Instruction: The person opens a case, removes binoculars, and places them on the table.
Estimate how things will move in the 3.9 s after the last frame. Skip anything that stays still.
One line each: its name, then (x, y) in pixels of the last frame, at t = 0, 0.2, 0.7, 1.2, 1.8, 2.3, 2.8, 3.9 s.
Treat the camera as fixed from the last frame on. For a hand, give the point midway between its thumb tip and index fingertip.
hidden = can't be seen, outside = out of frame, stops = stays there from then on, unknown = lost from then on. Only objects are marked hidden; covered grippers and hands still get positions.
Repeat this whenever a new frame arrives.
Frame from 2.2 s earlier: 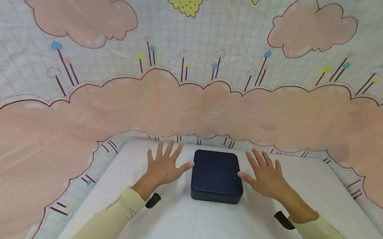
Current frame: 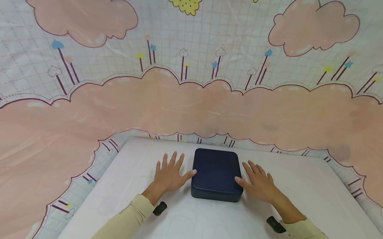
left hand: (185, 162) (186, 163) (187, 166) (191, 169) (192, 172) (192, 173) (192, 173) (191, 167)

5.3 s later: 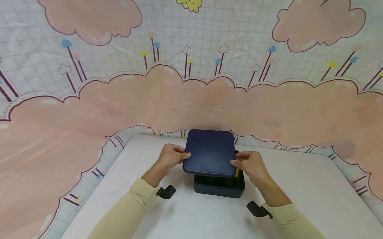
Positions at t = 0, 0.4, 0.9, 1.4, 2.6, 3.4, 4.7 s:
dark blue square lid: (209, 153) (210, 149) (209, 148) (206, 146) (197, 146) (189, 146) (168, 150)
left hand: (185, 153) (184, 151) (183, 149) (179, 148) (171, 146) (163, 145) (141, 146)
right hand: (229, 159) (229, 156) (229, 154) (226, 152) (215, 151) (208, 151) (187, 153)

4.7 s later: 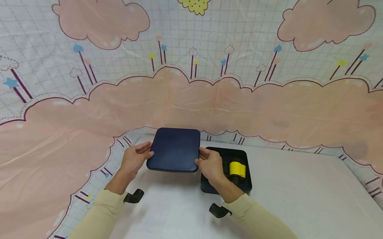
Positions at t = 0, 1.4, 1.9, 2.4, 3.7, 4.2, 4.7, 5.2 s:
dark blue square lid: (174, 150) (159, 160) (158, 162) (157, 164) (156, 169) (156, 170) (156, 172) (157, 173)
left hand: (148, 147) (134, 157) (132, 159) (132, 160) (132, 165) (133, 166) (132, 168) (135, 164)
right hand: (194, 153) (177, 165) (175, 167) (174, 169) (172, 174) stops

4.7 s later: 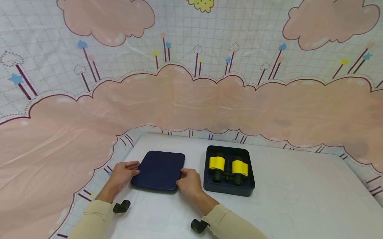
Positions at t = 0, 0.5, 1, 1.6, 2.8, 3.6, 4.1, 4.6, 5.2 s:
left hand: (135, 166) (138, 162) (145, 159) (161, 156) (200, 156) (202, 166) (203, 169) stops
right hand: (175, 176) (175, 173) (178, 171) (192, 166) (218, 165) (221, 169) stops

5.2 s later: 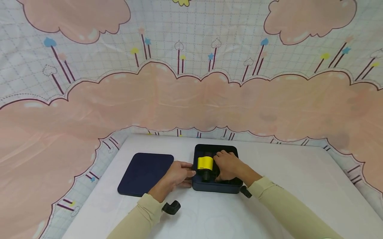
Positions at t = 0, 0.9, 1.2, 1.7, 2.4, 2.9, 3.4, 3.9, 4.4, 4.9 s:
yellow and black binoculars: (217, 167) (216, 165) (219, 163) (222, 161) (228, 158) (234, 157) (240, 156) (245, 155) (251, 156) (257, 157)
right hand: (210, 171) (209, 167) (212, 165) (215, 163) (221, 160) (227, 160) (232, 158) (238, 157) (243, 157) (249, 158)

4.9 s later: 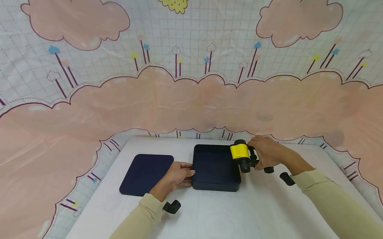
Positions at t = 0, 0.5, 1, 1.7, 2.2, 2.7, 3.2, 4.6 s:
yellow and black binoculars: (253, 155) (259, 158) (263, 159) (267, 163) (270, 165) (272, 168) (272, 170) (275, 172)
right hand: (246, 157) (251, 160) (256, 161) (259, 166) (262, 168) (264, 170) (265, 172) (268, 175)

